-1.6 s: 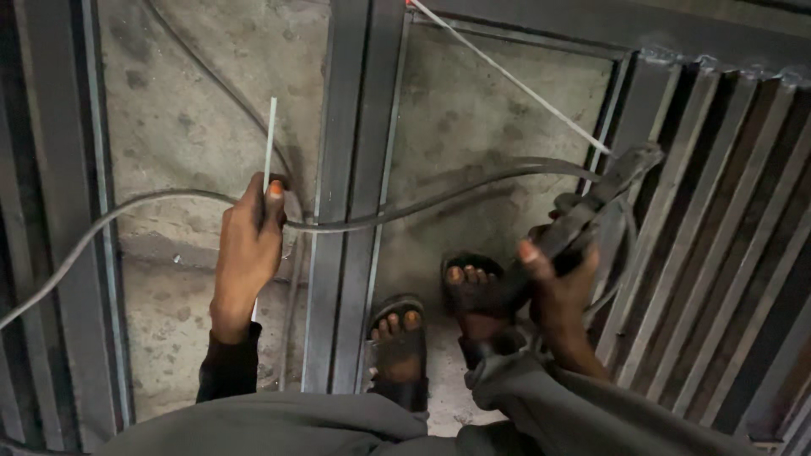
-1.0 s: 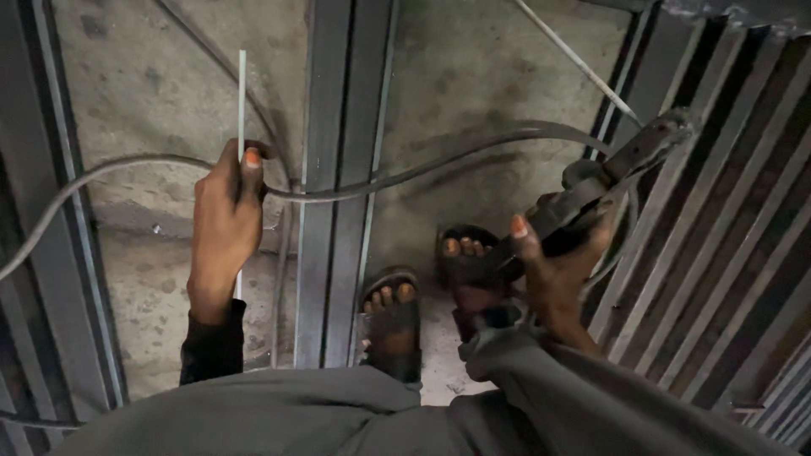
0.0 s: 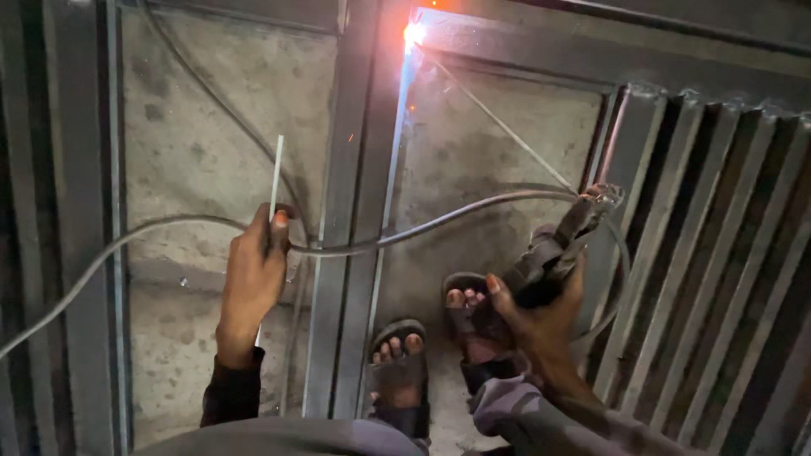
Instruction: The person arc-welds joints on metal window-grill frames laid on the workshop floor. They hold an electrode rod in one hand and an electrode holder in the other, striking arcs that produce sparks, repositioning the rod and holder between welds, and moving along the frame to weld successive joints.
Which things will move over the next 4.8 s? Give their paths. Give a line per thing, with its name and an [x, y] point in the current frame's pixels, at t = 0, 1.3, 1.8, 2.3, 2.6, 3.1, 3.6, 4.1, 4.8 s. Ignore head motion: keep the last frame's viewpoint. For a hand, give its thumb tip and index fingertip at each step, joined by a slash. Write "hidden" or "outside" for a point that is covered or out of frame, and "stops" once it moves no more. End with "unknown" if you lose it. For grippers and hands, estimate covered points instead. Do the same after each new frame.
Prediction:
black electrode holder with clamped electrode: [561, 243] hidden hidden hidden [604, 241] [606, 227] [604, 214] [677, 208] hidden
thin grey welding rod: [271, 225] [339, 153] [350, 147] [330, 170] [310, 192] [272, 233] [269, 230] [293, 199] outside
long grey welding cable: [345, 251] [231, 216] [231, 216] [231, 216] [237, 216] [347, 245] [341, 247] [230, 232] [36, 332]
left hand: [283, 213]/[288, 216] [350, 171]/[349, 155] [357, 157]/[352, 140] [342, 157]/[338, 157] [313, 190]/[302, 182] [285, 213]/[287, 215] [281, 213]/[285, 215] [316, 199]/[310, 178] outside

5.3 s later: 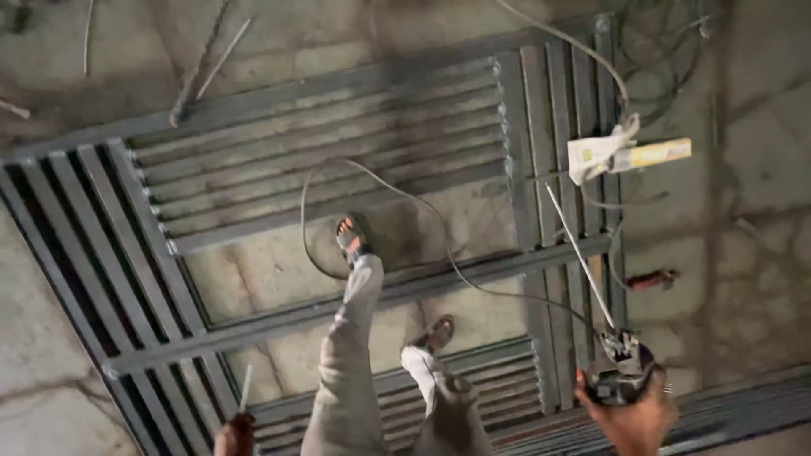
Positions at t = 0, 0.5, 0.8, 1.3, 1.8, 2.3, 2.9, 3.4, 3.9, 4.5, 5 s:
black electrode holder with clamped electrode: [621, 374] [579, 204] [543, 29] outside outside outside outside outside outside outside outside
thin grey welding rod: [242, 412] [236, 255] [279, 105] outside outside [224, 32] [242, 2] [241, 6] [244, 16] [243, 16] [245, 38]
long grey welding cable: [447, 241] [468, 140] [474, 15] outside outside outside outside outside outside outside outside
long rough steel rebar: [205, 53] [205, 53] [205, 53] [205, 53] [205, 53] [205, 53] [205, 53] [205, 53] [205, 53] [261, 26] [264, 31]
left hand: [255, 383]/[257, 387] [263, 224]/[264, 218] [312, 75]/[317, 60] outside outside [247, 22]/[254, 13] outside outside [264, 2]/outside outside [274, 6]/[264, 9]
right hand: [581, 379]/[640, 357] [605, 185]/[579, 194] [481, 32]/[535, 14] outside outside outside outside outside outside outside [409, 12]/outside

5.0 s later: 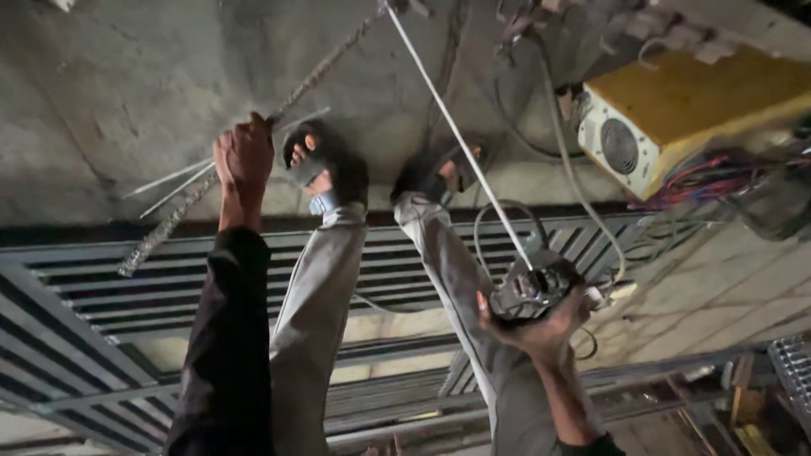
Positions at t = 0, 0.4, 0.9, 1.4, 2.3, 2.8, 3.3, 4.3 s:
black electrode holder with clamped electrode: [532, 286] [518, 262] [498, 248] [496, 250] [491, 240] [492, 240] [472, 246] [504, 231]
thin grey welding rod: [228, 155] [223, 170] [230, 251] [328, 274] [341, 267] [338, 260] [335, 264] [342, 264]
long grey welding cable: [387, 310] [389, 313] [384, 320] [387, 324] [393, 324] [393, 323] [400, 328] [394, 322]
left hand: [279, 97]/[257, 87] [273, 126]/[248, 96] [260, 202]/[242, 196] [346, 247]/[324, 226] [362, 233]/[342, 199] [361, 221]/[333, 194] [369, 213]/[342, 190] [374, 219]/[364, 180]
right hand: [481, 290]/[551, 259] [469, 278]/[539, 244] [453, 276]/[528, 242] [450, 265]/[520, 234] [448, 266]/[518, 231] [444, 270]/[523, 230] [435, 266]/[499, 221] [462, 263]/[501, 221]

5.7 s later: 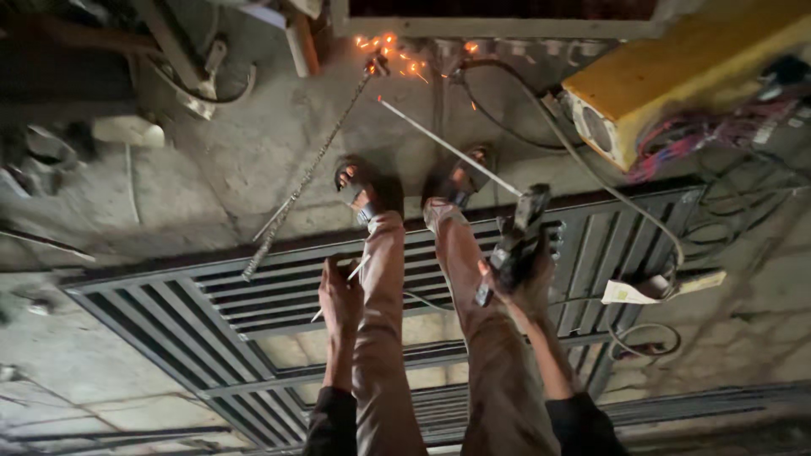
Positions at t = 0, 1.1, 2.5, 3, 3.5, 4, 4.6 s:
black electrode holder with clamped electrode: [518, 241] outside outside outside [489, 424] [471, 403] [479, 384]
thin grey welding rod: [342, 286] [346, 247] [524, 449] [472, 442] [489, 381] [492, 323] [486, 338]
long grey welding cable: [424, 301] outside outside [515, 420] [503, 358] [493, 338] [497, 330]
left hand: [357, 246]/[339, 226] [406, 244]/[387, 219] [524, 453]/[533, 424] [486, 434]/[476, 426] [508, 373]/[499, 369] [511, 322]/[517, 312] [505, 336]/[509, 328]
right hand: [470, 248]/[525, 206] outside outside outside [481, 417]/[494, 416] [460, 392]/[474, 395] [468, 377]/[479, 379]

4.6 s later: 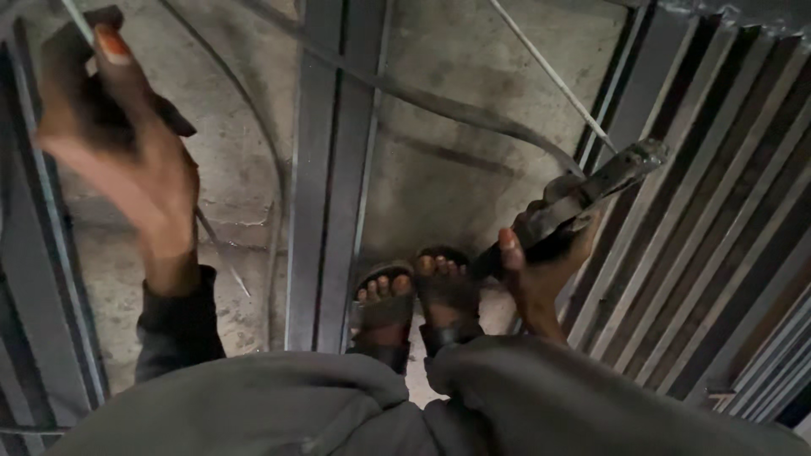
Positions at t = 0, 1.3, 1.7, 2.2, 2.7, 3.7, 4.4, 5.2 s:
black electrode holder with clamped electrode: [568, 206] [553, 210] [547, 206] [522, 207] [542, 206] [524, 213] [535, 195] [512, 202]
thin grey welding rod: [150, 137] [158, 116] [164, 122] [169, 118] [160, 127] [167, 110] [167, 123] [177, 113]
long grey welding cable: [374, 80] [356, 75] [352, 72] [333, 62] [365, 70] [352, 68] [358, 69] [349, 67]
left hand: [117, 57]/[123, 25] [147, 57]/[158, 36] [149, 52]/[160, 37] [162, 66]/[166, 46] [141, 56]/[155, 31] [160, 57]/[164, 41] [154, 49]/[162, 33] [172, 61]/[176, 40]
right hand: [504, 229]/[562, 195] [486, 235]/[549, 197] [477, 231]/[538, 194] [463, 223]/[519, 187] [480, 225]/[524, 199] [458, 204]/[539, 152] [471, 221]/[528, 182] [456, 210]/[498, 185]

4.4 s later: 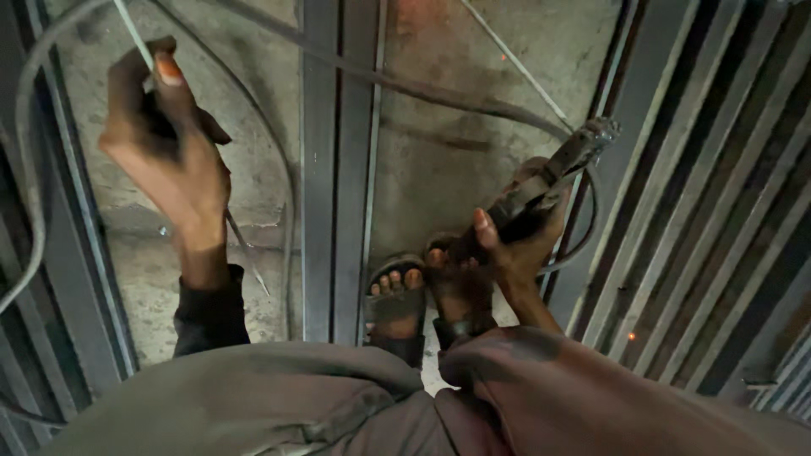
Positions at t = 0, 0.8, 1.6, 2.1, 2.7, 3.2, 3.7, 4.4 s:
black electrode holder with clamped electrode: [542, 185] [519, 193] [636, 139] [597, 143] [561, 157] [544, 163] [529, 172] [571, 141]
thin grey welding rod: [184, 133] [193, 123] outside [19, 118] [45, 19] [143, 10] [147, 20] [154, 61]
long grey welding cable: [361, 72] [352, 71] [364, 61] [379, 63] [353, 84] [350, 78] [350, 81] [376, 77]
left hand: [169, 65]/[176, 50] [187, 75]/[190, 56] [556, 355]/[557, 326] [619, 353]/[631, 334] outside outside [170, 5]/outside outside
right hand: [479, 214]/[536, 172] [463, 204]/[504, 177] [529, 387]/[524, 358] [530, 138]/[578, 90] [502, 188]/[543, 154] [477, 182]/[526, 140] [470, 201]/[518, 158] [505, 166]/[559, 127]

